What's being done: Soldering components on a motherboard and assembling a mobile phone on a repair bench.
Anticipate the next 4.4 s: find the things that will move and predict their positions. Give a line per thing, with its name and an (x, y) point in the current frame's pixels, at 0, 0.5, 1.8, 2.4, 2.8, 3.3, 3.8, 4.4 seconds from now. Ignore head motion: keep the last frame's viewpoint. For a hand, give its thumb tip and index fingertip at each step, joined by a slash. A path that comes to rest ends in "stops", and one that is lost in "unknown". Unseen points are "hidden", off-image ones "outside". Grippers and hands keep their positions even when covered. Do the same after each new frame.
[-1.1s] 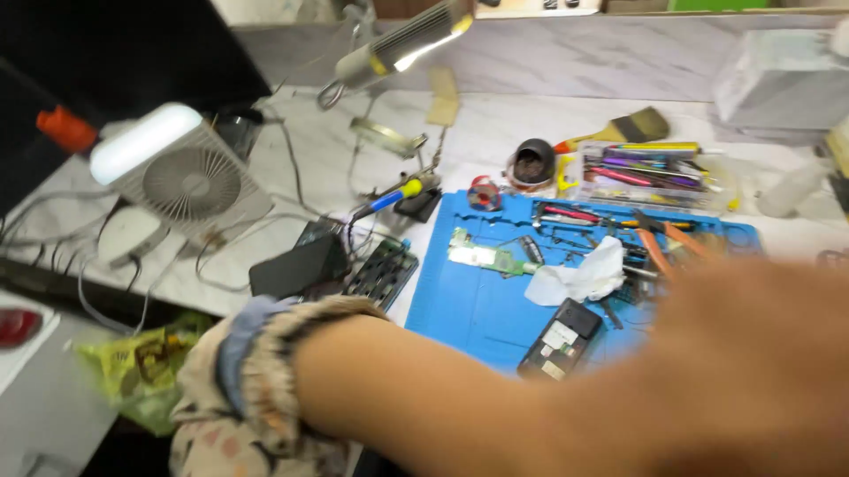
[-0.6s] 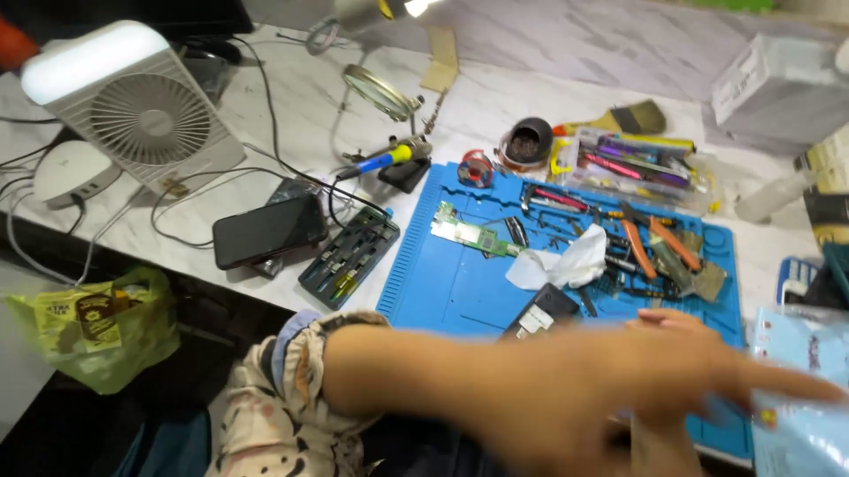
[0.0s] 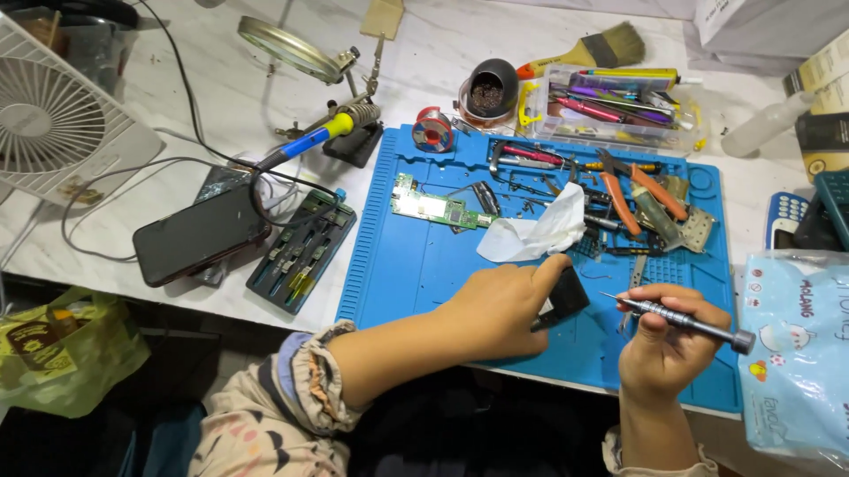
black mobile phone body: (557, 298) (546, 322) (552, 303) (552, 307) (549, 316) (561, 336) (554, 324) (555, 343)
gray metal precision screwdriver: (685, 322) (693, 317) (630, 348) (663, 303) (649, 299) (647, 345) (633, 339) (617, 332)
left hand: (535, 332)/(558, 276) (572, 301)/(576, 301) (560, 323)/(575, 305) (555, 323)/(579, 297) (555, 332)/(581, 311) (552, 356)/(586, 339) (547, 337)/(586, 342) (553, 351)/(581, 358)
right hand: (653, 316)/(675, 303) (660, 323)/(756, 301) (609, 331)/(630, 332) (634, 294)/(670, 301) (616, 288)/(628, 301) (639, 345)/(641, 326) (646, 378)/(661, 411) (593, 341)/(594, 304)

